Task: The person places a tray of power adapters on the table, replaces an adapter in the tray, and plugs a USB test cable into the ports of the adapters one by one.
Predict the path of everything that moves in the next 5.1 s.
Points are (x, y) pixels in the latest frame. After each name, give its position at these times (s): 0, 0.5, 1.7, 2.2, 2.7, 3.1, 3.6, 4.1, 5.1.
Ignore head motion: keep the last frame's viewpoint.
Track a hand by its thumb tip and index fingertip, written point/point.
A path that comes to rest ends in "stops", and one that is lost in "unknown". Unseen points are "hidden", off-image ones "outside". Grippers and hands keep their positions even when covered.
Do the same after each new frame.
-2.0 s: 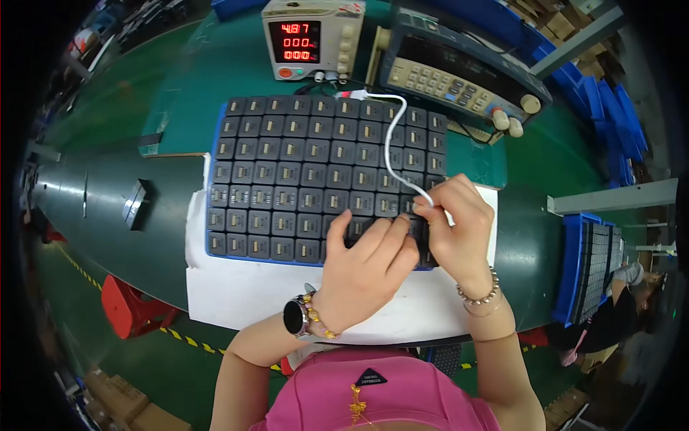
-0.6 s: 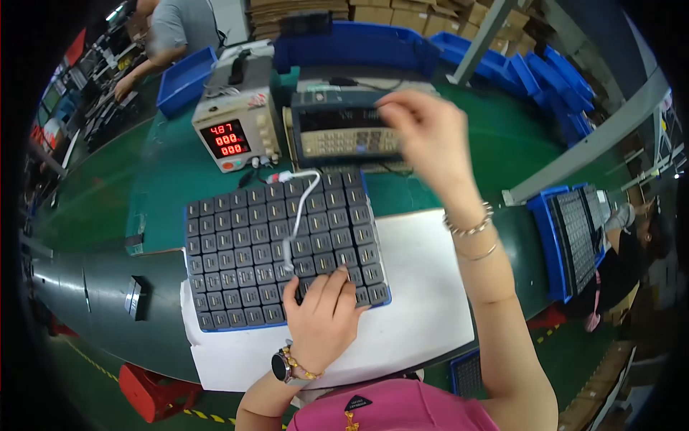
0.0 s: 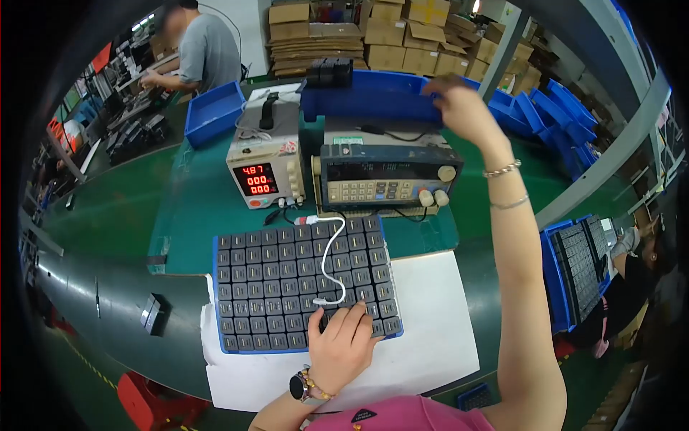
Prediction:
black USB cable: (409, 219) (409, 219) (426, 229) (407, 235) (404, 225) (406, 236) (438, 243) (400, 260) (392, 227)
right hand: (442, 103)/(431, 94) (394, 238)/(387, 214) (398, 291)/(389, 279) (378, 301)/(377, 295) (367, 306)/(370, 301) (385, 308)/(382, 294) (365, 292)/(363, 291) (379, 293)/(373, 291) (376, 298)/(371, 294)

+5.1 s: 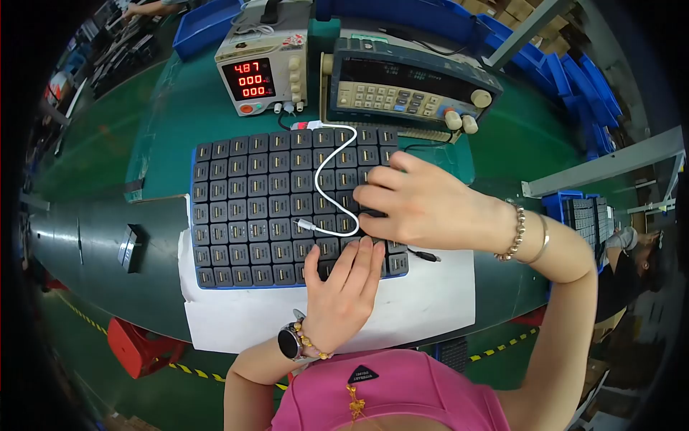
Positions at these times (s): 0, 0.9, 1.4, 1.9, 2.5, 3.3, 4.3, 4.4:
black power adapter: (371, 219) (367, 222) (370, 227) (367, 226) (373, 222) (365, 227) (354, 230) (361, 229)
left hand: (371, 280)/(375, 247) (363, 282)/(371, 260) (361, 280)/(369, 259) (359, 275)/(367, 254) (364, 275)/(369, 251) (359, 279)/(364, 260) (351, 282)/(364, 266) (352, 277)/(363, 261)
right hand: (387, 229)/(381, 224) (379, 239)/(379, 229) (388, 240)/(392, 223) (384, 224)/(377, 211) (381, 235)/(372, 216) (382, 236)/(376, 225) (376, 244)/(378, 230) (381, 235)/(376, 225)

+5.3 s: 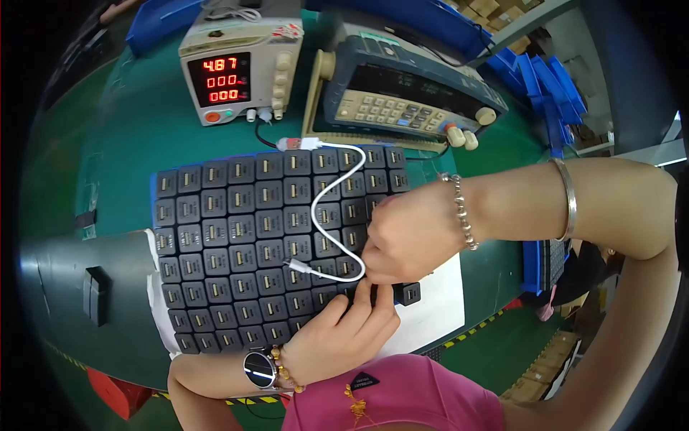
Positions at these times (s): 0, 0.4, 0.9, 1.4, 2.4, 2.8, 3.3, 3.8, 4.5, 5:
black power adapter: (379, 264) (413, 262) outside outside outside hidden hidden hidden hidden hidden
black power adapter: (99, 296) (99, 296) (99, 296) (99, 296) (99, 296) (99, 296) (99, 305) (98, 343) (434, 268) (432, 269)
left hand: (373, 313)/(376, 301) (370, 314)/(377, 301) (370, 322)/(384, 308) (389, 325)/(384, 313) (374, 343)/(387, 314) (385, 322)/(389, 305) (382, 329)/(381, 313) (372, 322)/(376, 305) (373, 318)/(382, 300) (373, 315)/(381, 300)
right hand: (390, 259)/(390, 250) (471, 260)/(462, 242) outside outside outside outside (105, 307)/(89, 296) (107, 310)/(85, 305) (437, 292)/(453, 225) (460, 273)/(459, 256)

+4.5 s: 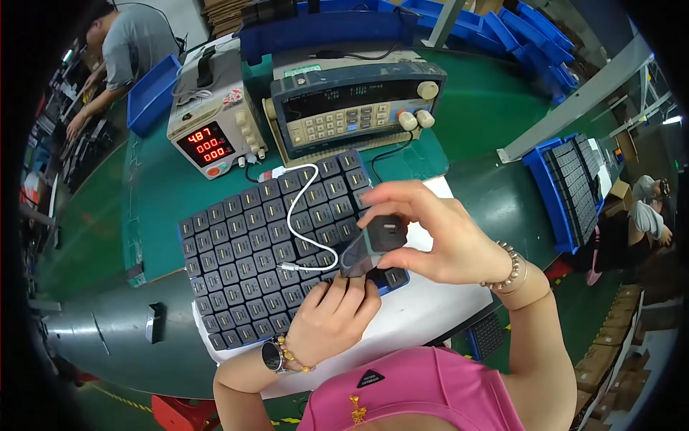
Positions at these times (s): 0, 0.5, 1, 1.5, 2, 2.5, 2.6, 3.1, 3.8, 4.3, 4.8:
white USB cable: (290, 213) (290, 213) (290, 213) (290, 213) (290, 213) (290, 213) (290, 213) (319, 201) (309, 216) stops
black USB cable: (375, 167) (375, 167) (375, 167) (375, 167) (385, 193) (393, 192) (371, 162) stops
black power adapter: (372, 244) (373, 245) (355, 249) stops
left hand: (359, 302)/(364, 285) (358, 299)/(361, 285) (359, 298)/(360, 285) (362, 296)/(364, 293) (370, 297)/(370, 268) (371, 298)/(366, 271) (374, 295)/(367, 273) (374, 294)/(364, 272) (367, 294)/(361, 274) stops
right hand: (383, 265)/(364, 203) (409, 245)/(382, 228) (379, 263)/(353, 252) (372, 282)/(355, 247) (413, 252)/(417, 242) (419, 214)/(423, 208) (380, 237)/(377, 231) (364, 217)/(361, 210) (374, 263)/(368, 260) (366, 266)/(361, 263) (358, 269)/(346, 263)

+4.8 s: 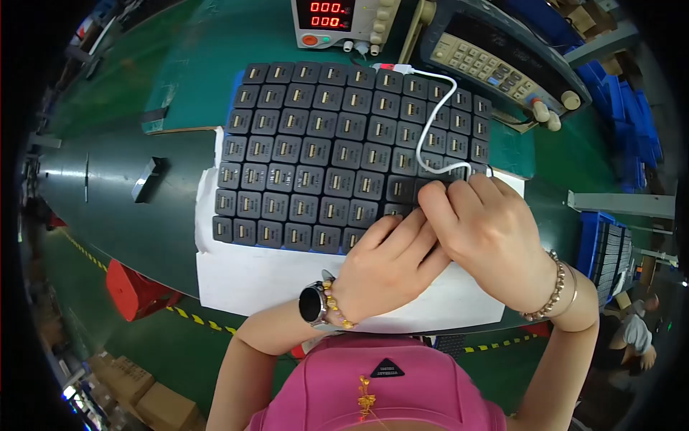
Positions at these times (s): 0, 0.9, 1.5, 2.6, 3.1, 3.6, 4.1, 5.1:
white USB cable: (423, 136) (428, 131) (434, 128) (477, 133) (463, 149) (444, 145) (442, 137) (461, 141)
left hand: (433, 253)/(439, 235) (436, 259)/(446, 230) (434, 257)/(447, 230) (441, 254)/(440, 248) stops
right hand: (447, 223)/(446, 209) (504, 191)/(509, 170) (461, 200)/(468, 198) (518, 201)/(519, 201) (485, 214)/(491, 216) (455, 225)/(464, 225) (470, 225)/(475, 209) (489, 224)/(496, 226)

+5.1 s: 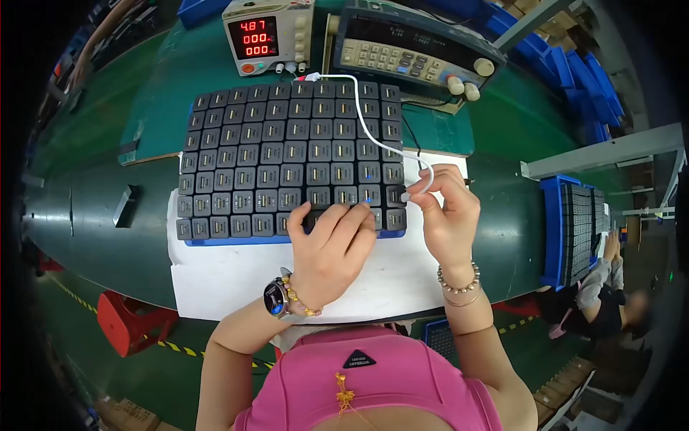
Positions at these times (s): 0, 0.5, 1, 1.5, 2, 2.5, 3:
left hand: (366, 233)/(364, 223) (369, 239)/(370, 227) (387, 235)/(389, 225) (381, 236)/(384, 230) (385, 234)/(385, 229) (377, 249)/(386, 233) (372, 256)/(389, 231)
right hand: (409, 192)/(415, 192) (405, 194)/(406, 193) (403, 197)/(405, 188) (402, 192)/(407, 190) (406, 218)/(409, 214) (408, 220)/(410, 206) (403, 215)/(405, 216)

